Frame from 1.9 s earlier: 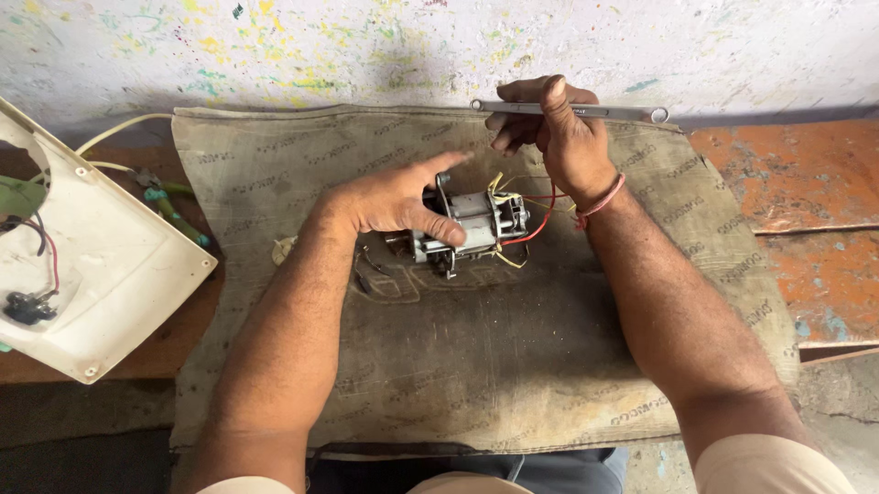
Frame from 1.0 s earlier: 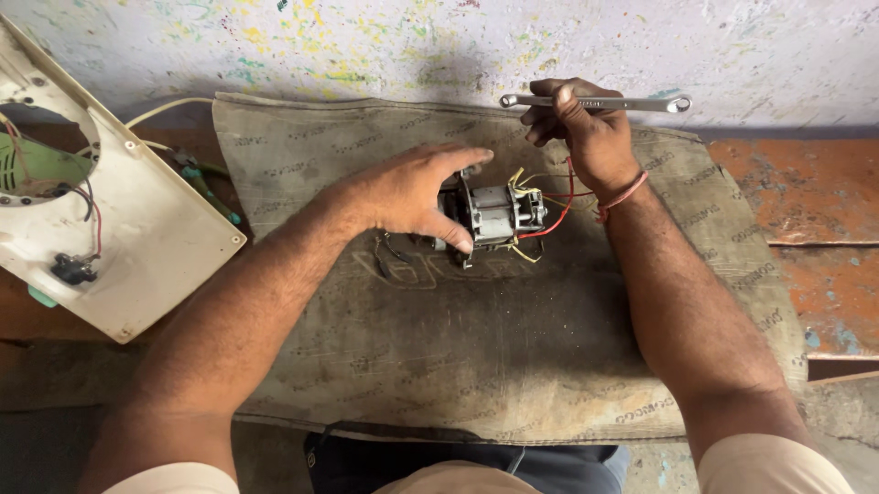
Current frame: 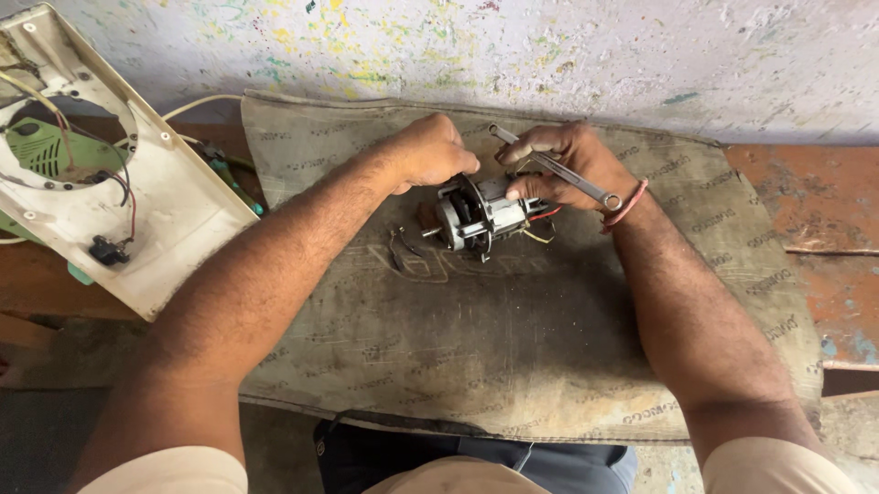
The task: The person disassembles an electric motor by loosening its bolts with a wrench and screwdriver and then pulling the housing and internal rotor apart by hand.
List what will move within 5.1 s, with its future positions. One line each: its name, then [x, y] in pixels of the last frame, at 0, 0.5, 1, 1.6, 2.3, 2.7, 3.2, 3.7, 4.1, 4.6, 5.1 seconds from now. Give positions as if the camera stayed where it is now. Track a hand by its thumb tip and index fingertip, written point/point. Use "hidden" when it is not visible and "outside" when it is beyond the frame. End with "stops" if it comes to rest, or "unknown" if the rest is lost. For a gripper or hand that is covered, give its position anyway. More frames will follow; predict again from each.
electric motor with colored wires: [483, 214] [486, 210] [484, 211] [484, 212] [492, 211] [496, 213] [499, 214] [485, 197] [474, 190] [479, 195] [486, 199]
silver double-ended ring wrench: [555, 166] [550, 168] [550, 167] [552, 167] [603, 126] [613, 116] [603, 117] [617, 112] [614, 86] [589, 105] [571, 110]
left hand: [470, 170]/[444, 175] [478, 141]/[470, 143] [314, 185]/[319, 178] [312, 200]/[323, 193] [469, 202]/[483, 185] [472, 196]/[473, 192] [496, 208]/[501, 183] [495, 184]/[484, 158] [517, 190]/[501, 170] [517, 216]/[502, 197] [498, 212]/[497, 152]
right hand: [510, 198]/[507, 164] [506, 203]/[498, 173] [506, 201]/[496, 171] [507, 201]/[498, 171] [558, 112]/[550, 106] [571, 93]/[558, 97] [558, 102]/[555, 101] [568, 101]/[565, 90] [582, 92]/[569, 115] [547, 140]/[542, 147] [546, 140]/[540, 158]

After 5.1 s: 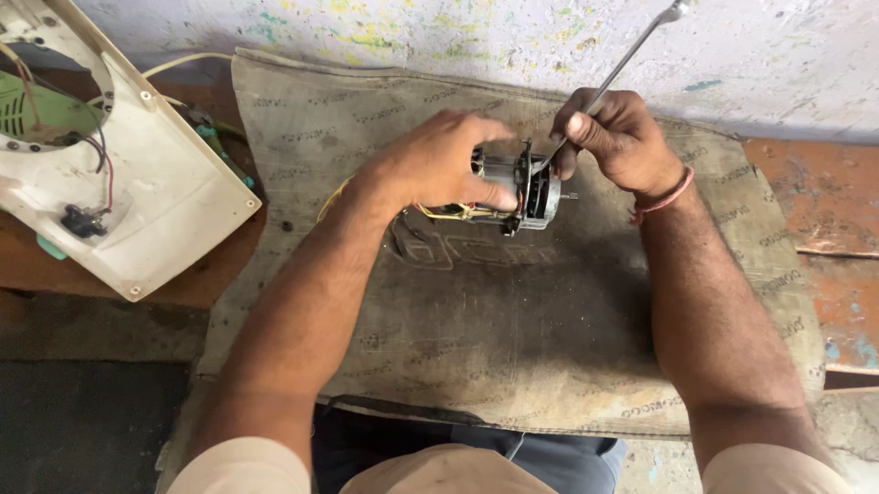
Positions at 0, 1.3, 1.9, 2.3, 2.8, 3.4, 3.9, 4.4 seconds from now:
silver double-ended ring wrench: [604, 88] [579, 93] [631, 73] [606, 81] [596, 83] [554, 79] [588, 82] [603, 94]
left hand: [511, 201]/[512, 131] [538, 122]/[543, 81] [512, 193]/[512, 155] [510, 200]/[511, 153] [507, 206]/[512, 162] stops
right hand: [573, 122]/[561, 141] [582, 89]/[596, 79] [595, 94]/[590, 106] [578, 98]/[573, 126] [586, 85]/[567, 122] [543, 98]/[539, 109] [569, 129]/[561, 132] [596, 88]/[588, 45]

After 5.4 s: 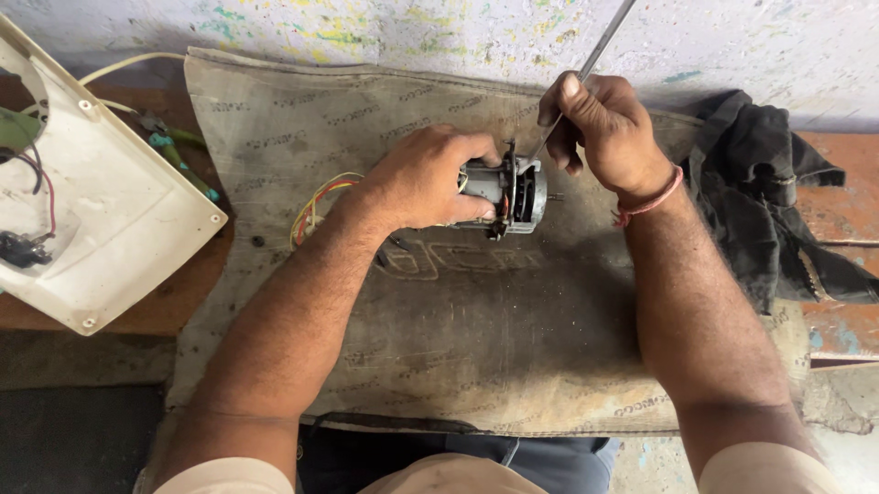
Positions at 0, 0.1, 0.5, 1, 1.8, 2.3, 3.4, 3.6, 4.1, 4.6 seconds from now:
silver double-ended ring wrench: [582, 75] [574, 74] [548, 73] [567, 76] [621, 105] [584, 77] [504, 253] [502, 252] [506, 257] [506, 262]
left hand: [487, 213]/[489, 165] [487, 214]/[490, 165] [487, 212]/[489, 164] [485, 209]/[487, 164] [481, 208]/[485, 161] [484, 210]/[484, 164] [478, 208]/[484, 161] [482, 211]/[483, 165] [487, 214]/[486, 161] [484, 179]/[482, 165]
right hand: [569, 79]/[548, 127] [564, 73]/[546, 124] [528, 90]/[530, 114] [521, 146]/[532, 142] [596, 121]/[579, 140] [569, 80]/[550, 125] [516, 235]/[512, 228] [522, 212]/[520, 213] [518, 227]/[522, 170] [525, 221]/[536, 191]

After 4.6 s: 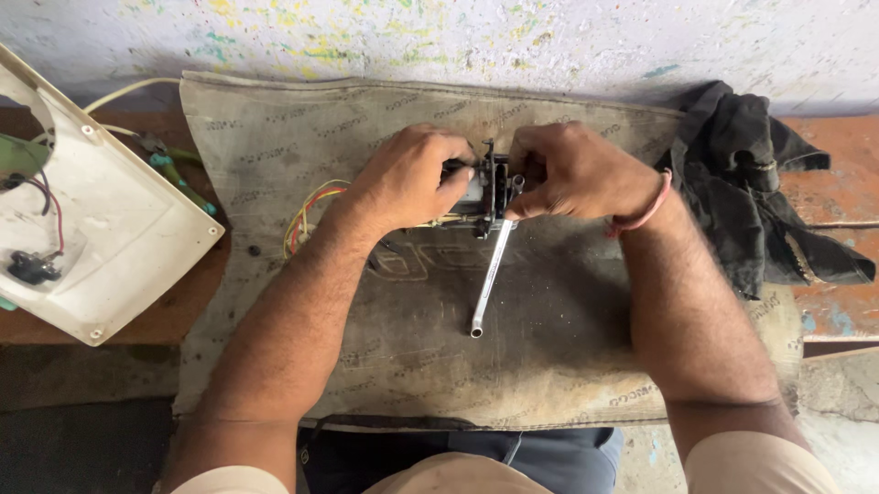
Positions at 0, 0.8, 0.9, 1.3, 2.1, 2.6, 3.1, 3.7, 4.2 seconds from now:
silver double-ended ring wrench: [497, 255] [611, 176] [600, 177] hidden hidden hidden hidden hidden hidden
right hand: [513, 214]/[522, 184] [559, 131]/[559, 127] [545, 133]/[553, 124] [519, 180]/[514, 164] [511, 182]/[510, 173] [502, 185]/[507, 171] [503, 181]/[507, 175] stops

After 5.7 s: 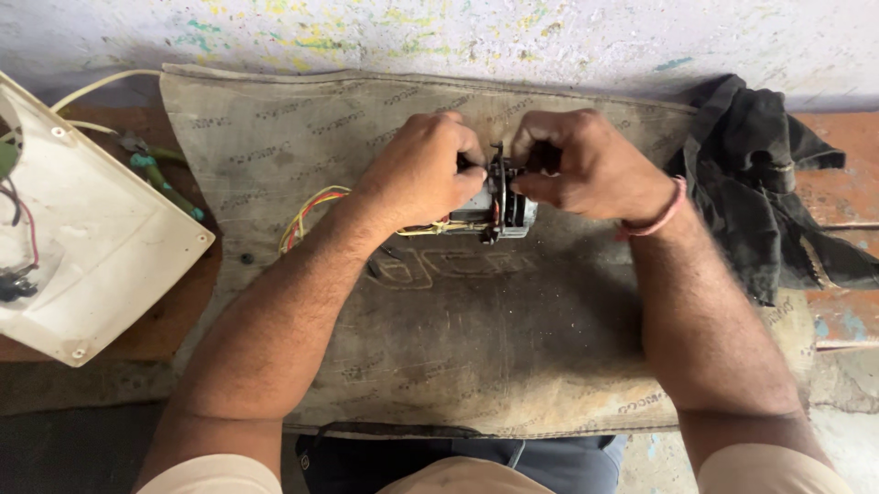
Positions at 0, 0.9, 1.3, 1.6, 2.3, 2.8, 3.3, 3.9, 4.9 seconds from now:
electric motor with colored wires: [475, 199] [480, 198] [479, 199] [476, 197] [471, 195] [462, 191] [472, 168] [501, 166] [487, 180]
long dark metal bolt: [511, 169] [513, 164] [517, 165] [506, 164] [483, 134] [345, 166] hidden hidden [327, 174]
left hand: [480, 172]/[474, 165] [486, 186]/[480, 170] [481, 177]/[476, 170] [480, 176]/[479, 159] [481, 136]/[486, 126] [331, 157]/[339, 147] [338, 151]/[347, 127] [473, 184]/[481, 120] [475, 217]/[517, 99]
right hand: [514, 182]/[525, 169] [519, 177]/[527, 176] [519, 176]/[528, 170] [521, 180]/[528, 174] [511, 148]/[528, 137] [487, 249]/[472, 138] [489, 207]/[484, 114] [523, 133]/[506, 127] [546, 108]/[545, 136]

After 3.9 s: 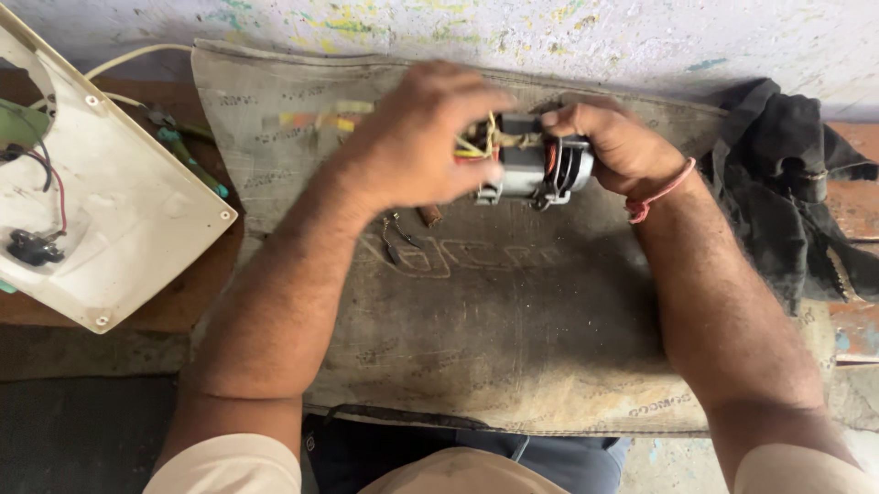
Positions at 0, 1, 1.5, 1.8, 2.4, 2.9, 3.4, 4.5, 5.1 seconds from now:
electric motor with colored wires: [525, 158] [510, 173] [510, 147] [508, 132] [513, 120] [517, 134] [520, 152] stops
silver double-ended ring wrench: hidden [633, 180] [640, 183] [654, 168] [632, 90] [721, 40] [669, 45] [682, 94] [698, 88]
left hand: [497, 174]/[508, 110] [495, 210]/[545, 92] [502, 179]/[510, 117] [498, 137]/[512, 99] [524, 161]/[515, 77] [520, 166]/[526, 101] [523, 184]/[530, 114] stops
right hand: [548, 126]/[530, 121] [573, 103]/[568, 132] [612, 183]/[623, 162] [617, 147]/[615, 132] [612, 108]/[623, 102] [757, 12]/[709, 47] [657, 42]/[628, 75] [665, 58]/[637, 40] [626, 60]/[600, 74]

